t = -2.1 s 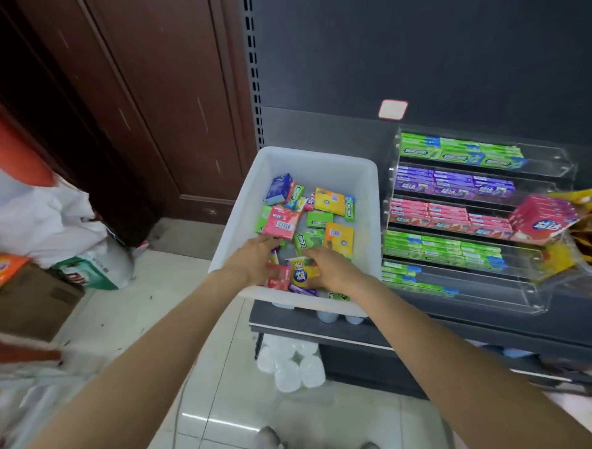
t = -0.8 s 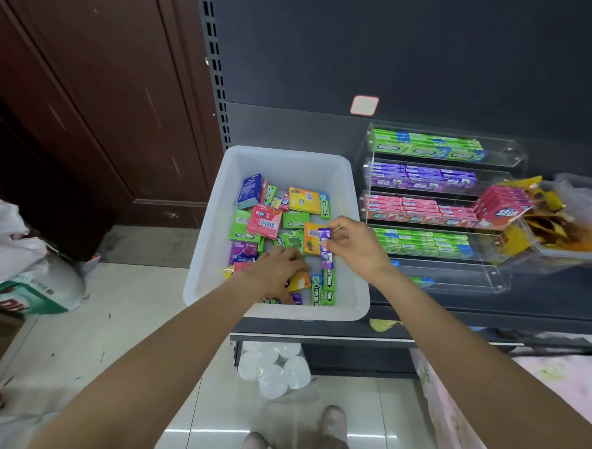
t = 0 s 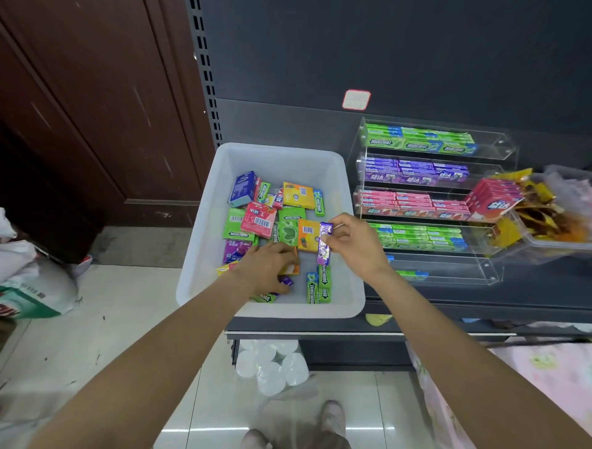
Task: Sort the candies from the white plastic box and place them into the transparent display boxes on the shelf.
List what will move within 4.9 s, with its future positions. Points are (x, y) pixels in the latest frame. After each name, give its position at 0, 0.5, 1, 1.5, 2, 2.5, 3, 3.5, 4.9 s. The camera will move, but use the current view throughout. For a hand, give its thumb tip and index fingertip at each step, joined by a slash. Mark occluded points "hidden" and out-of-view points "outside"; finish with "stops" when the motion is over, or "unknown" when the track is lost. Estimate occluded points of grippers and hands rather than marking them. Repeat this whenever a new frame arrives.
purple gum stick pack: (324, 243) (322, 244) (321, 247) (388, 218) (499, 176) (458, 169) (446, 168) (473, 165) hidden
purple gum stick pack: (286, 280) (280, 274) (274, 267) (369, 207) (504, 151) (496, 138) (496, 140) (525, 139) (493, 165)
pink gum box: (239, 270) (243, 277) (248, 284) stops
left hand: (291, 289)/(299, 257) (280, 270)/(288, 251) (287, 258)/(285, 244) (359, 191)/(354, 185) (451, 153)/(440, 141) (444, 142)/(430, 130) (444, 146)/(430, 134) (466, 151)/(455, 131) (440, 183)/(440, 163)
right hand: (321, 236)/(324, 228) (319, 238)/(322, 230) (317, 240)/(321, 231) (396, 210)/(398, 195) (500, 180)/(501, 169) (473, 164)/(460, 156) (457, 172)/(453, 170) (483, 154)/(479, 149) (460, 178)/(454, 169)

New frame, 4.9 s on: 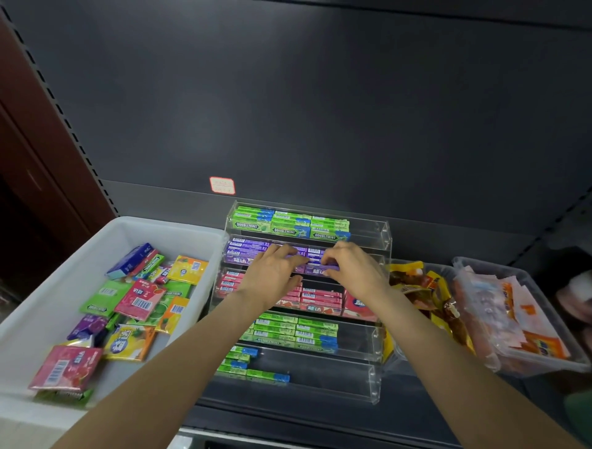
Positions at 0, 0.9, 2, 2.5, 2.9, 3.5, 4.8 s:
pink gum box: (141, 300) (139, 300) (108, 294) (58, 302) (68, 280) (264, 267) (334, 226)
pink gum box: (67, 368) (67, 368) (67, 368) (61, 369) (111, 298) (275, 271) (379, 235)
left hand: (301, 272)/(308, 250) (103, 295)/(115, 275) (78, 286)/(77, 279) (26, 294)/(29, 287) (44, 271)/(41, 270) (257, 255)/(254, 257) (327, 213)/(324, 212)
right hand: (323, 269)/(321, 258) (130, 288)/(140, 268) (101, 300)/(120, 286) (66, 367)/(91, 337) (131, 300)/(130, 289) (292, 266)/(289, 256) (374, 229)/(376, 211)

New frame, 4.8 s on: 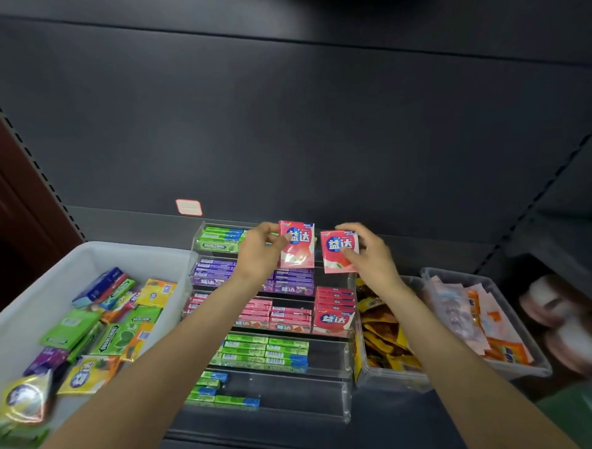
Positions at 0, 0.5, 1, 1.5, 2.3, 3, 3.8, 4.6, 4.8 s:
pink gum box: (297, 244) (294, 244) (298, 245) (305, 247) (335, 269) stops
pink gum box: (339, 251) (339, 258) (335, 262) (332, 267) (338, 255) stops
yellow gum box: (156, 293) (156, 293) (156, 293) (156, 293) (156, 293) (156, 293) (156, 293) (140, 291) (139, 294)
left hand: (289, 231)/(286, 230) (285, 231)/(282, 230) (290, 233)/(287, 230) (298, 236)/(293, 229) (330, 257)/(327, 247) (316, 254)/(317, 238) (82, 298)/(85, 276) (102, 312)/(97, 275) (107, 293)/(112, 276)
right hand: (336, 245)/(338, 227) (337, 254)/(343, 243) (335, 256)/(340, 242) (336, 257)/(340, 243) (342, 259)/(345, 246) (326, 261)/(331, 242) (121, 293)/(126, 282) (133, 293)/(137, 285) (134, 280)/(137, 277)

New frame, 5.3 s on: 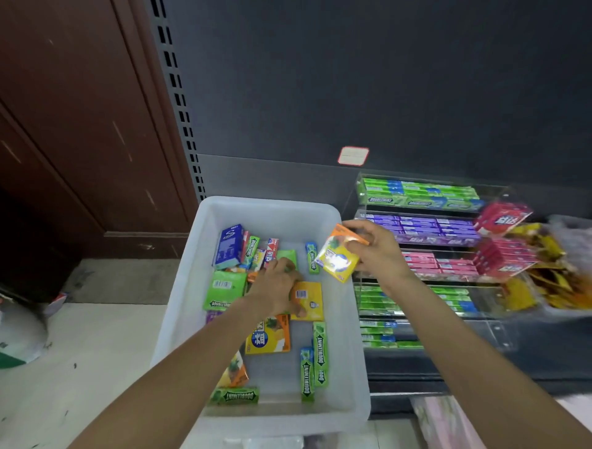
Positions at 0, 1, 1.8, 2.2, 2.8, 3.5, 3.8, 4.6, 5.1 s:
yellow gum box: (341, 253) (495, 253) (525, 291) (522, 291) (515, 294) (582, 314) (582, 314) hidden hidden
yellow gum box: (307, 301) (465, 236) (501, 266) (505, 268) (501, 270) (536, 276) (522, 284) (506, 288) (500, 290)
left hand: (305, 312)/(300, 273) (466, 228)/(454, 222) (500, 256)/(479, 251) (503, 259)/(490, 254) (506, 262)/(483, 252) (526, 258)/(520, 272) (495, 275)/(486, 268) (510, 283)/(508, 273) (515, 289)/(517, 276)
right hand: (346, 243)/(339, 224) (486, 249)/(500, 205) (525, 282)/(515, 272) (519, 281)/(511, 266) (516, 287)/(508, 274) (555, 288)/(547, 267) (547, 282)/(538, 268) (537, 287)/(528, 263) (524, 290)/(514, 276)

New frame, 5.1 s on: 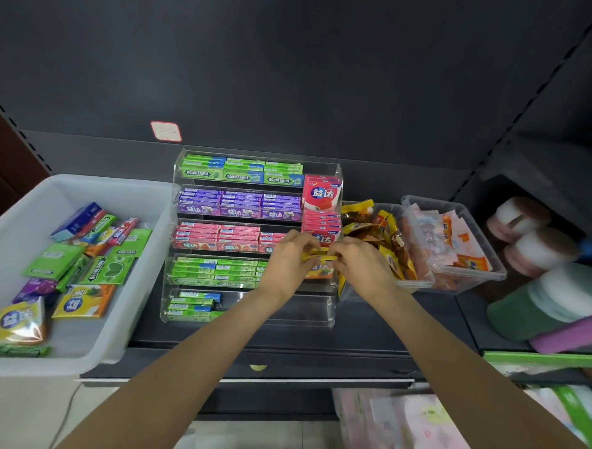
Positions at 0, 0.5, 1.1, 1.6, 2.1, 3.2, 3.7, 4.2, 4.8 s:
green Doublemint gum box: (55, 260) (55, 260) (55, 260) (55, 260) (44, 262) (115, 223) (110, 204) (204, 151) (327, 143)
green Doublemint gum box: (107, 269) (107, 269) (107, 269) (107, 269) (107, 269) (117, 271) (88, 216) (171, 159) (273, 150)
left hand: (315, 258)/(318, 245) (299, 253)/(300, 248) (222, 243)/(224, 235) outside outside (104, 279)/(118, 246) (77, 205)/(70, 208) (156, 144)/(157, 134) (270, 138)/(263, 125)
right hand: (329, 260)/(326, 248) (325, 260)/(322, 238) (241, 251)/(241, 239) (43, 252)/(46, 243) (45, 278)/(50, 249) (119, 233)/(127, 205) (115, 210)/(116, 199) (208, 149)/(212, 119) (341, 137)/(347, 132)

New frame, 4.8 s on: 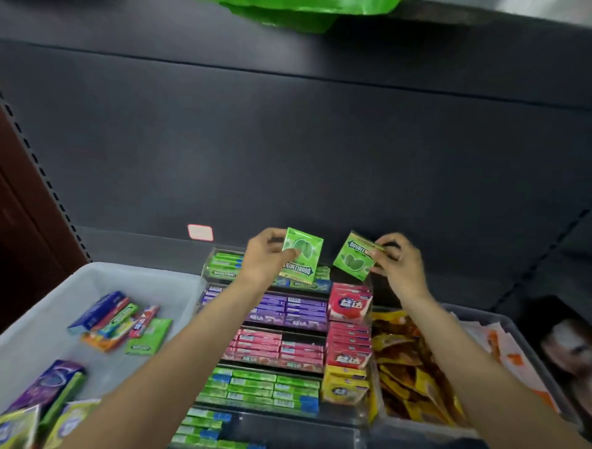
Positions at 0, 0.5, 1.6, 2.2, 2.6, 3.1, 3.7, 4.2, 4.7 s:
green Doublemint gum box: (357, 256) (354, 266) (365, 264) (358, 254) (353, 249) (339, 251) hidden hidden hidden
green Doublemint gum box: (301, 256) (307, 256) (344, 263) (349, 270) (346, 267) (360, 269) (360, 269) (360, 269) hidden
green Doublemint gum box: (149, 336) (149, 336) (149, 336) (149, 336) (149, 336) (149, 336) (138, 344) (107, 323) (67, 313)
left hand: (300, 250)/(293, 236) (310, 248)/(303, 235) (344, 253)/(346, 242) (344, 255)/(344, 242) (333, 256)/(334, 241) (136, 301)/(136, 290) (95, 344)/(97, 298) (91, 318)/(105, 297) (45, 306)/(57, 299)
right hand: (370, 248)/(377, 246) (363, 259)/(366, 253) (370, 262)/(370, 245) (365, 265)/(366, 249) (346, 262)/(350, 242) (171, 291)/(163, 285) (121, 359)/(150, 311) (109, 310)/(109, 308) (90, 353)/(127, 316)

